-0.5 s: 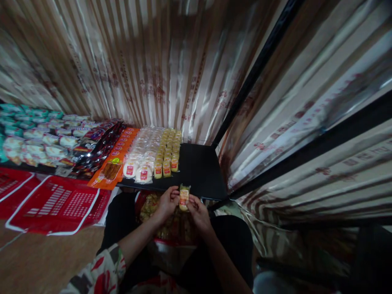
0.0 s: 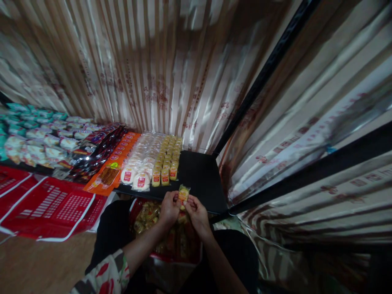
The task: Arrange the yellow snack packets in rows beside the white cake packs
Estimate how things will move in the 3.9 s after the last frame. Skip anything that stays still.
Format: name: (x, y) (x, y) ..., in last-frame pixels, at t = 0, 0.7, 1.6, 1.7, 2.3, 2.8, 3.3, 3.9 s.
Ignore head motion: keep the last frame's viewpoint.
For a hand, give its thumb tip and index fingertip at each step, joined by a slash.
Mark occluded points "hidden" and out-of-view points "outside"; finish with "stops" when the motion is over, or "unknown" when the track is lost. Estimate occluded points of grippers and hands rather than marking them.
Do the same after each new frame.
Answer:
yellow snack packet: (183, 196) (175, 175) (173, 178) stops
left hand: (178, 200)/(180, 194) (173, 195)/(176, 183) (171, 199)/(173, 189) (169, 202)/(173, 196) (154, 233)/(158, 229) (163, 223)/(164, 223) (166, 222)/(171, 223) (174, 220)/(176, 216)
right hand: (185, 201)/(184, 197) (177, 179)/(177, 175) (175, 181)/(178, 177) (177, 184)/(178, 179) (167, 228)/(166, 224) (167, 223)/(163, 217) (170, 225)/(172, 221) (178, 227)/(181, 219)

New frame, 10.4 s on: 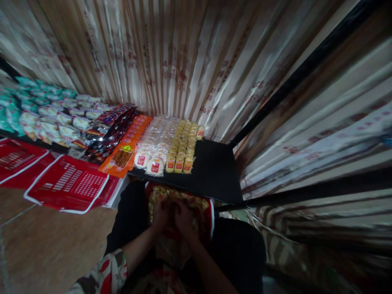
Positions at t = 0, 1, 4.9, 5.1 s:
yellow snack packet: hidden (194, 201) (200, 136) (200, 136)
left hand: (168, 203)/(169, 201) (192, 190)/(195, 194) (218, 176)/(217, 171) (203, 197)/(205, 190)
right hand: (178, 208)/(172, 201) (197, 206)/(193, 198) (208, 174)/(203, 167) (203, 193)/(196, 183)

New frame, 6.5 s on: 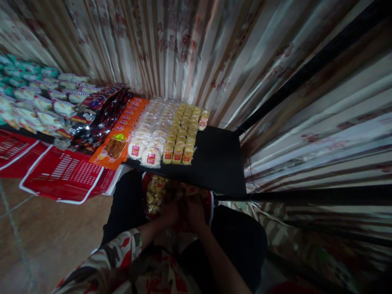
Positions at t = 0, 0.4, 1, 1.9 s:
yellow snack packet: hidden hidden (189, 203) (200, 205)
left hand: (182, 207)/(181, 206) (180, 211)/(180, 205) (184, 206)/(188, 197) (190, 194)/(194, 186)
right hand: (186, 204)/(183, 202) (184, 206)/(182, 203) (196, 201)/(195, 195) (206, 216)/(208, 206)

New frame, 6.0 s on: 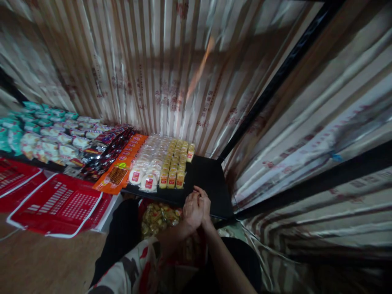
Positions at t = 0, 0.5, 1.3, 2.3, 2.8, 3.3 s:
yellow snack packet: hidden hidden hidden hidden (179, 226) (193, 209)
left hand: (203, 198)/(201, 194) (186, 231)/(190, 230) (179, 218)/(183, 216) (177, 219)/(180, 215) (174, 230)/(177, 222) (187, 219)/(192, 208)
right hand: (197, 197)/(193, 189) (190, 230)/(186, 221) (182, 214)/(177, 210) (183, 218)/(178, 211) (182, 228)/(183, 220) (196, 214)/(195, 204)

